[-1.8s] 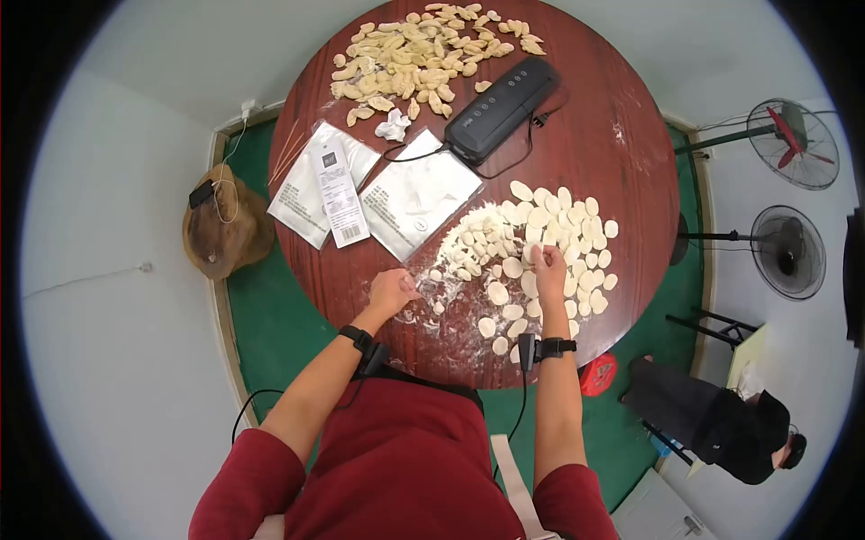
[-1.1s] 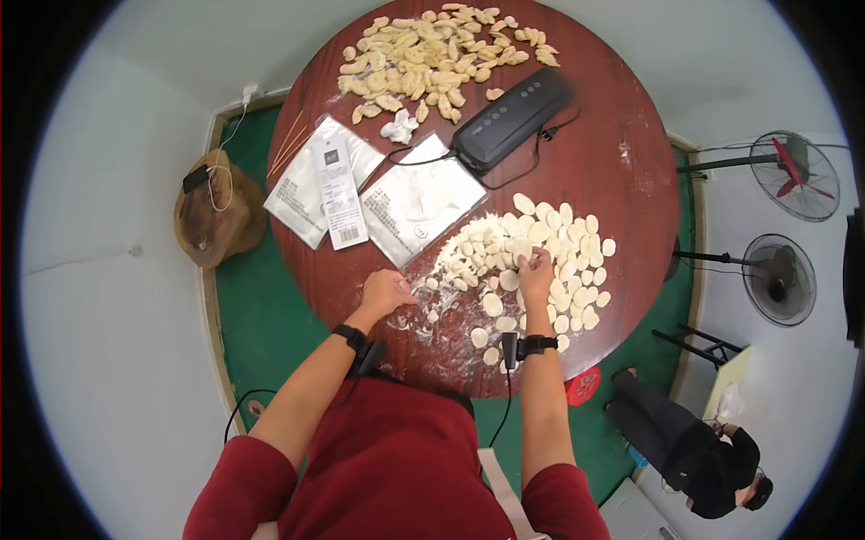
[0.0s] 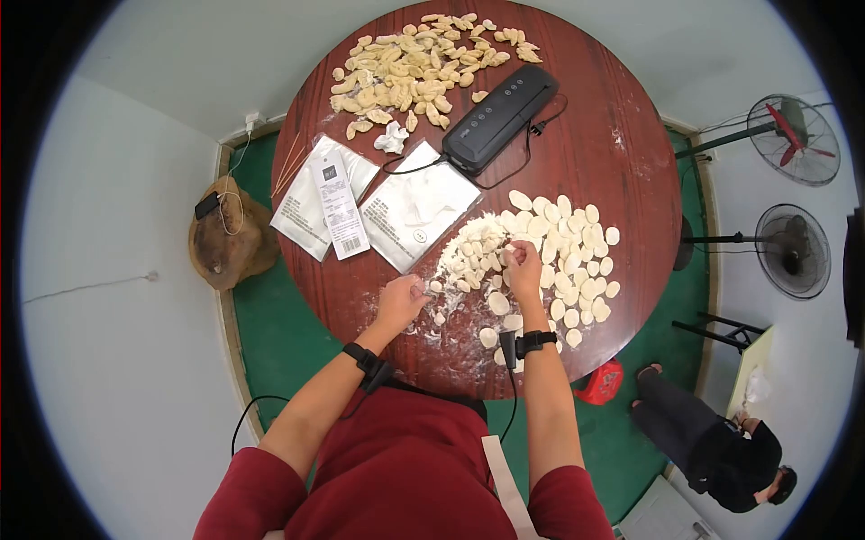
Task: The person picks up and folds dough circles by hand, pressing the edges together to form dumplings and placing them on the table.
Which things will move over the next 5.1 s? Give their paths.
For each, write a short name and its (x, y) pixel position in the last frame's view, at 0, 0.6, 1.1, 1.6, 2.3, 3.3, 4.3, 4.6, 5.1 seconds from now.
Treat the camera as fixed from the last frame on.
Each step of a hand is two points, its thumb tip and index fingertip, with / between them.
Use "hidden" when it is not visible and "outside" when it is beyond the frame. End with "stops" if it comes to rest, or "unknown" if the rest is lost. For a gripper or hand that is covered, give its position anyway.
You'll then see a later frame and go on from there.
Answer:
small white dough piece: hidden hidden (494, 253) (503, 248) (468, 314) hidden hidden (467, 337) (460, 338)
small white dough piece: hidden hidden hidden hidden (456, 311) (416, 313) (427, 313) (428, 311) (428, 320)
left hand: (426, 300)/(420, 292) (484, 252)/(494, 235) (460, 267)/(461, 246) (446, 275)/(454, 255) (462, 322)/(463, 307) (415, 322)/(421, 314) (424, 324)/(433, 315) stops
right hand: (503, 253)/(511, 246) (493, 265)/(502, 247) (497, 259)/(497, 245) (499, 253)/(509, 242) (459, 314)/(462, 307) (462, 327)/(465, 320) (464, 340)/(469, 336) (454, 337)/(471, 327) (454, 340)/(465, 333)

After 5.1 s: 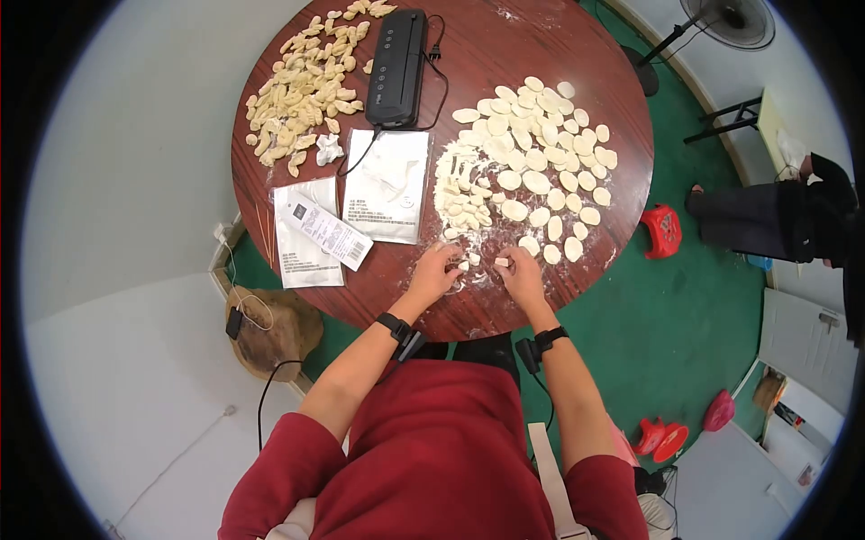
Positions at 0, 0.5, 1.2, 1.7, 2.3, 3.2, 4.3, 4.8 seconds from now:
small white dough piece: (462, 266) (474, 251) (462, 272) (449, 272) hidden hidden (449, 265) (453, 266)
left hand: (458, 272)/(459, 254) (477, 260)/(475, 247) (466, 275)/(468, 265) (457, 272)/(454, 259) (482, 246)/(475, 214) (485, 241)/(475, 210) (451, 266)/(452, 254) (451, 272)/(449, 266)
right hand: (498, 269)/(503, 255) (498, 268)/(503, 257) (492, 276)/(494, 266) (510, 256)/(514, 250) (487, 236)/(498, 212) (482, 230)/(495, 205) (498, 265)/(507, 257) (498, 276)/(501, 268)

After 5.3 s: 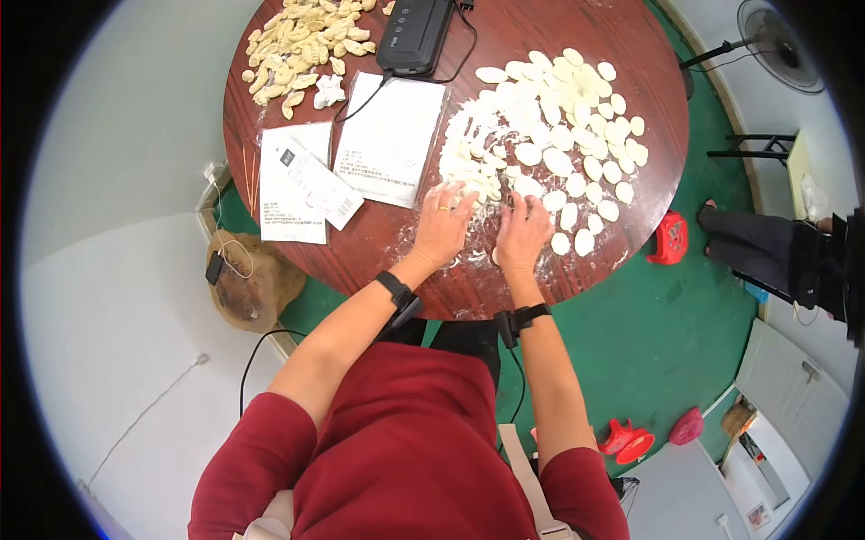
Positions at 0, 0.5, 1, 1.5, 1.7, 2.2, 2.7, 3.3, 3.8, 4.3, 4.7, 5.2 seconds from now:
left hand: (468, 213)/(476, 191) (490, 229)/(495, 194) (493, 237)/(497, 195) (496, 242)/(492, 194) (482, 226)/(476, 187) (430, 201)/(436, 195) (424, 187)/(437, 189) (448, 235)/(448, 226) (472, 218)/(482, 194) (485, 223)/(494, 191) (478, 219)/(473, 181) (440, 228)/(440, 216)
right hand: (507, 211)/(517, 196) (493, 214)/(507, 190) (488, 217)/(505, 187) (490, 217)/(507, 188) (503, 218)/(516, 192) (515, 215)/(510, 217) (446, 249)/(447, 239) (514, 203)/(512, 202) (485, 213)/(493, 197) (489, 213)/(505, 190) (510, 206)/(521, 191) (508, 246)/(519, 236)

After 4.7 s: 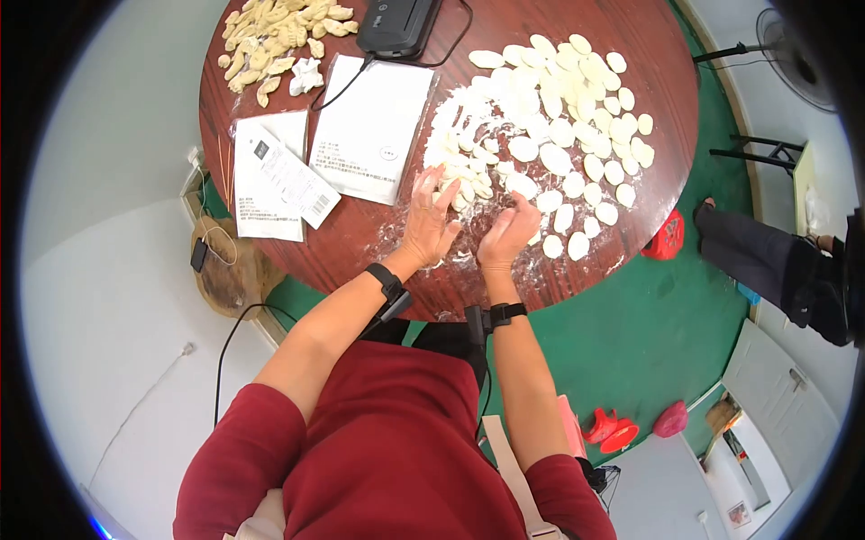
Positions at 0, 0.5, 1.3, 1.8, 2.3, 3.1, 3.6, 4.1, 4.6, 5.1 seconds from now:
small white dough piece: hidden (488, 258) (480, 254) (468, 271) hidden hidden (475, 264) (479, 266) (476, 267) (490, 219)
small white dough piece: hidden (425, 244) (425, 235) hidden hidden hidden hidden (402, 236) (403, 241) (450, 224)
left hand: (464, 223)/(459, 180) (422, 229)/(422, 217) (424, 253)/(429, 241) (447, 212)/(453, 188) (461, 209)/(466, 177) (458, 208)/(454, 170) (431, 197)/(439, 177) (400, 222)/(401, 211) (403, 241)/(395, 229) (441, 232)/(448, 225)
right hand: (500, 207)/(513, 191) (496, 250)/(508, 240) (485, 265)/(487, 262) (478, 217)/(491, 195) (460, 221)/(477, 193) (467, 214)/(490, 186) (508, 223)/(518, 202) (479, 270)/(489, 253) (476, 272)/(486, 258) (500, 225)/(501, 223)

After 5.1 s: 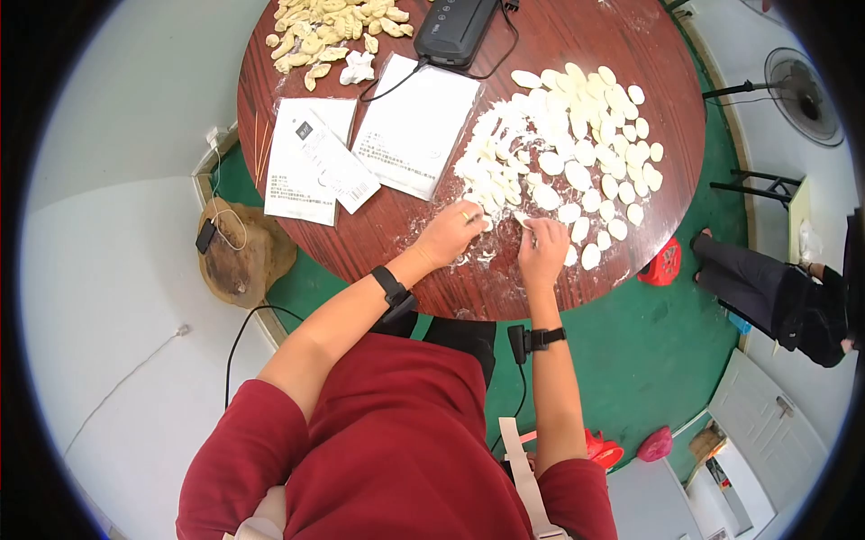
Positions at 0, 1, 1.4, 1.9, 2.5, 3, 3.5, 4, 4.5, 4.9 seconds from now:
small white dough piece: (523, 220) (508, 256) (509, 253) (516, 257) (513, 259) (521, 248) (561, 216) (597, 187) stops
small white dough piece: (484, 223) hidden hidden hidden (463, 254) (482, 199) (548, 202) stops
left hand: (475, 229)/(482, 223) (494, 212)/(515, 192) (500, 217)/(518, 197) (495, 212)/(501, 185) (468, 251)/(467, 241) (482, 207)/(482, 202) (553, 194)/(552, 187) (524, 174)/(524, 171) (491, 190)/(491, 189) (469, 217)/(470, 216)
right hand: (528, 229)/(530, 226) (515, 211)/(528, 190) (515, 211)/(526, 193) (547, 211)/(546, 203) (511, 268)/(524, 255) (522, 250)/(529, 239) (569, 201)/(562, 200) (591, 191)/(593, 196) (587, 196)/(589, 189) (590, 199)/(597, 187)

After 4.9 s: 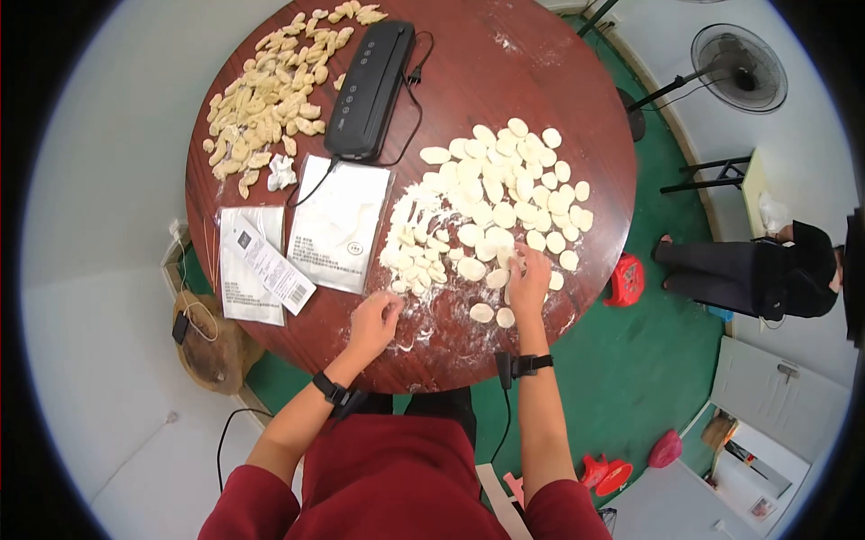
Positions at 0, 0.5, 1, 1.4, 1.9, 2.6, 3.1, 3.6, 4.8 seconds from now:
small white dough piece: hidden hidden hidden hidden (436, 217) (424, 218) (448, 234) (420, 307) (438, 336)
small white dough piece: hidden hidden hidden hidden hidden (394, 247) (396, 250) (382, 306) (385, 326)
left hand: (396, 306)/(397, 304) (390, 332)/(391, 330) (358, 333)/(357, 326) (373, 309)/(372, 299) (400, 245)/(400, 226) (395, 257)/(394, 234) (394, 256)/(397, 245) (378, 300)/(383, 297) (387, 332)/(390, 316)
right hand: (513, 262)/(518, 248) (444, 229)/(445, 217) (435, 238)/(439, 233) (422, 244)/(421, 228) (432, 222)/(437, 212) (425, 226)/(430, 211) (443, 239)/(456, 231) (419, 316)/(424, 300) (438, 331)/(443, 321)

